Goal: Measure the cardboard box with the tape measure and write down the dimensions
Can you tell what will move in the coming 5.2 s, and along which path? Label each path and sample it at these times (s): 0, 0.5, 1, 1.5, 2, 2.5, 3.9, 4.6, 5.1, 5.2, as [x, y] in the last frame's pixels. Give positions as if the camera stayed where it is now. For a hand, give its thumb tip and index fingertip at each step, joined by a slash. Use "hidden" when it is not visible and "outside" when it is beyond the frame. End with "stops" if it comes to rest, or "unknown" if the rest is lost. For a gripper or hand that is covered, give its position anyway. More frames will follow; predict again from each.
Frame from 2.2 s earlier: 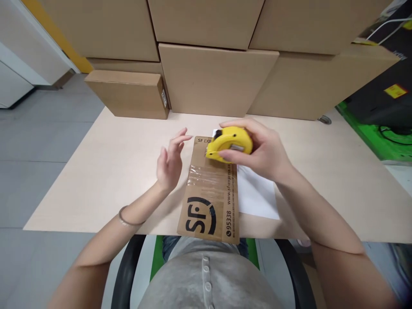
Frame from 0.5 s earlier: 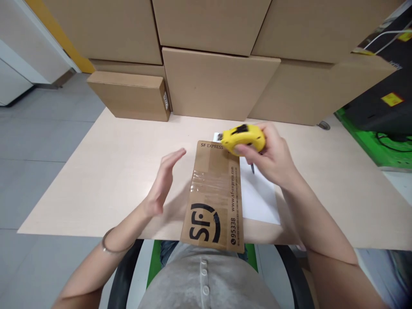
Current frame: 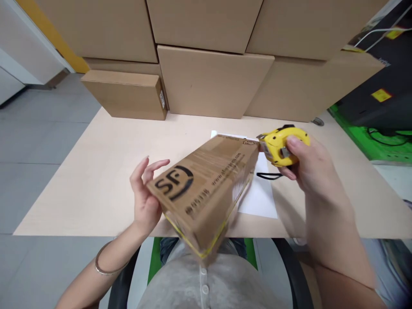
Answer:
brown SF Express cardboard box: [206, 191] [217, 190] [219, 191] [217, 192] [219, 196] stops
yellow tape measure: [285, 145] [266, 176] [239, 186] [240, 190] stops
black pen: [248, 149] [248, 149] [248, 149] [248, 149] [268, 153] stops
left hand: [158, 192]/[152, 161] [183, 166]/[191, 160] [189, 166]/[191, 158] [189, 167]/[189, 162] [190, 170]/[195, 163] [190, 173]/[193, 165] stops
right hand: [278, 136]/[275, 144] [258, 173]/[261, 174] [232, 181]/[237, 176] [246, 158]/[257, 167] [242, 158]/[249, 162] [241, 160]/[249, 165] [241, 161]/[252, 165] stops

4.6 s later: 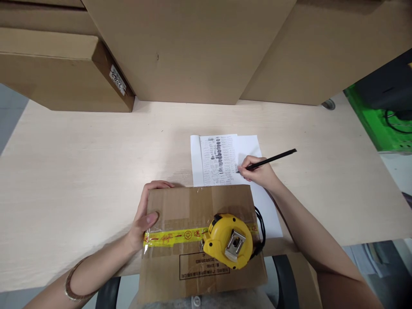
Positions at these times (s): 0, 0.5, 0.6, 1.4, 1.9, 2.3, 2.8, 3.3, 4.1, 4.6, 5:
brown SF Express cardboard box: [202, 240] [202, 241] [203, 240] [204, 240] [201, 243] [192, 253] [197, 250] [202, 239] [202, 241] [203, 238] [202, 243]
yellow tape measure: [230, 241] [230, 241] [230, 241] [230, 241] [230, 241] [177, 265] [226, 241] [288, 224] [162, 263] [246, 279] [324, 294]
black pen: [268, 160] [268, 161] [268, 160] [248, 153] [236, 166] stops
left hand: [156, 213]/[166, 189] [157, 213]/[166, 189] [157, 213]/[166, 190] [157, 212]/[160, 181] [133, 229]/[164, 211] [121, 223]/[166, 213] [149, 232]/[166, 211] [149, 233]/[163, 211] [109, 210]/[158, 188] [133, 209]/[168, 194] [101, 246]/[122, 213]
right hand: [234, 168]/[247, 172] [235, 169]/[247, 172] [235, 169]/[248, 172] [235, 169]/[251, 178] [251, 229]/[237, 194] [172, 279]/[166, 245] [234, 247]/[222, 233] [282, 233]/[281, 206] [163, 284]/[162, 249] unknown

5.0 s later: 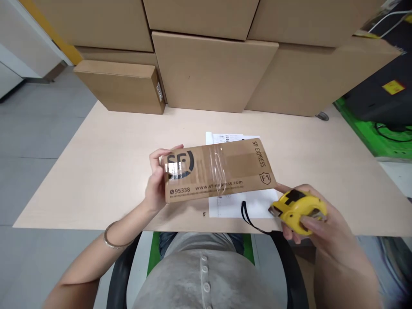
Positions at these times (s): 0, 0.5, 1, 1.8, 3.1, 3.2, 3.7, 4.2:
brown SF Express cardboard box: [219, 170] [218, 172] [217, 179] [217, 172] [217, 176] [214, 178] [207, 181] hidden
yellow tape measure: [301, 211] [261, 163] [201, 165] [300, 174] [303, 180] [291, 154] [245, 134] [214, 140]
left hand: [160, 166]/[169, 155] [172, 167]/[182, 150] [169, 163]/[180, 157] [171, 164]/[180, 155] [173, 205]/[180, 146] [180, 225]/[180, 149] [155, 208]/[181, 161] unknown
right hand: [292, 210]/[288, 198] [242, 186]/[244, 146] [197, 176]/[183, 159] [286, 184]/[284, 164] [293, 173]/[281, 174] [283, 151]/[275, 158] [230, 136]/[226, 127] [206, 153]/[200, 137]

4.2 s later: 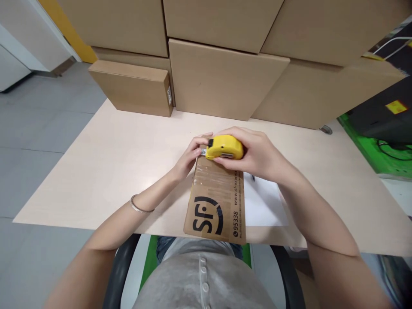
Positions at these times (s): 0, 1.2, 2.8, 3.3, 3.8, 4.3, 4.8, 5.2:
brown SF Express cardboard box: hidden [217, 189] hidden hidden hidden [218, 200] stops
yellow tape measure: [225, 148] [227, 150] [246, 190] stops
black pen: [252, 175] [252, 175] [252, 175] [254, 154] [264, 144] [272, 151] stops
right hand: [217, 160]/[212, 144] [219, 163]/[222, 150] [261, 166]/[249, 165] [249, 161]/[247, 163] [255, 153]/[254, 164] [242, 161]/[253, 167] stops

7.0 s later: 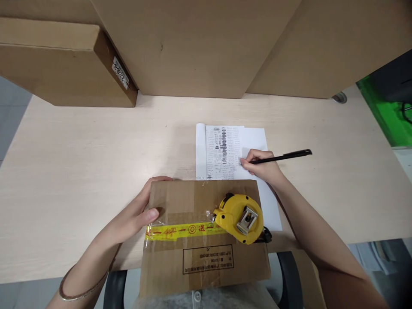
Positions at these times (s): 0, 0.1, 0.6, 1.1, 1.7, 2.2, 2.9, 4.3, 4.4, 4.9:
brown SF Express cardboard box: [205, 236] [205, 236] [205, 236] [204, 224] [203, 230] [197, 231] [201, 224] [200, 220] [205, 228] [203, 226]
yellow tape measure: [241, 218] [241, 218] [241, 218] [241, 218] [232, 219] [157, 229] [290, 213] [305, 221] [351, 268] [386, 300]
black pen: [278, 158] [279, 157] [279, 156] [254, 146] [236, 163] stops
left hand: [157, 206]/[172, 182] [158, 206]/[172, 183] [156, 206]/[172, 183] [156, 195]/[167, 173] [131, 214]/[168, 198] [128, 211]/[169, 195] [151, 216]/[167, 195] unknown
right hand: [238, 161]/[251, 166] [238, 161]/[252, 167] [238, 161]/[252, 166] [243, 158]/[254, 173] [218, 238]/[227, 200] [154, 243]/[128, 227] [281, 226]/[278, 200] [296, 224]/[288, 212] [342, 287]/[331, 251] [317, 283]/[342, 237]

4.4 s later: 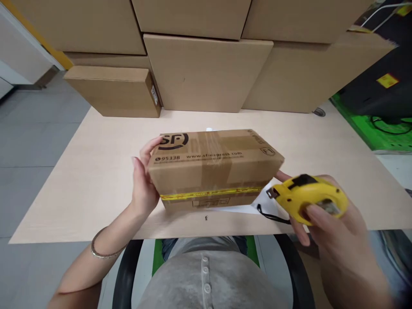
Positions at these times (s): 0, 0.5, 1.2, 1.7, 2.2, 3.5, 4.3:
brown SF Express cardboard box: [214, 167] [212, 179] [210, 179] [210, 178] [211, 178] [214, 194] [204, 194]
yellow tape measure: [310, 199] [315, 192] [231, 168] [291, 170] [237, 165] [242, 138] [202, 150]
left hand: [134, 155]/[161, 142] [153, 178]/[170, 162] [161, 172]/[168, 164] [161, 171]/[168, 163] [160, 172]/[168, 163] [203, 276]/[202, 191] [177, 148]/[193, 150]
right hand: [298, 199]/[298, 192] [280, 193]/[286, 159] [222, 182]/[208, 161] [277, 180]/[275, 161] [224, 179]/[224, 162] [233, 133]/[236, 141] [193, 164]/[190, 146]

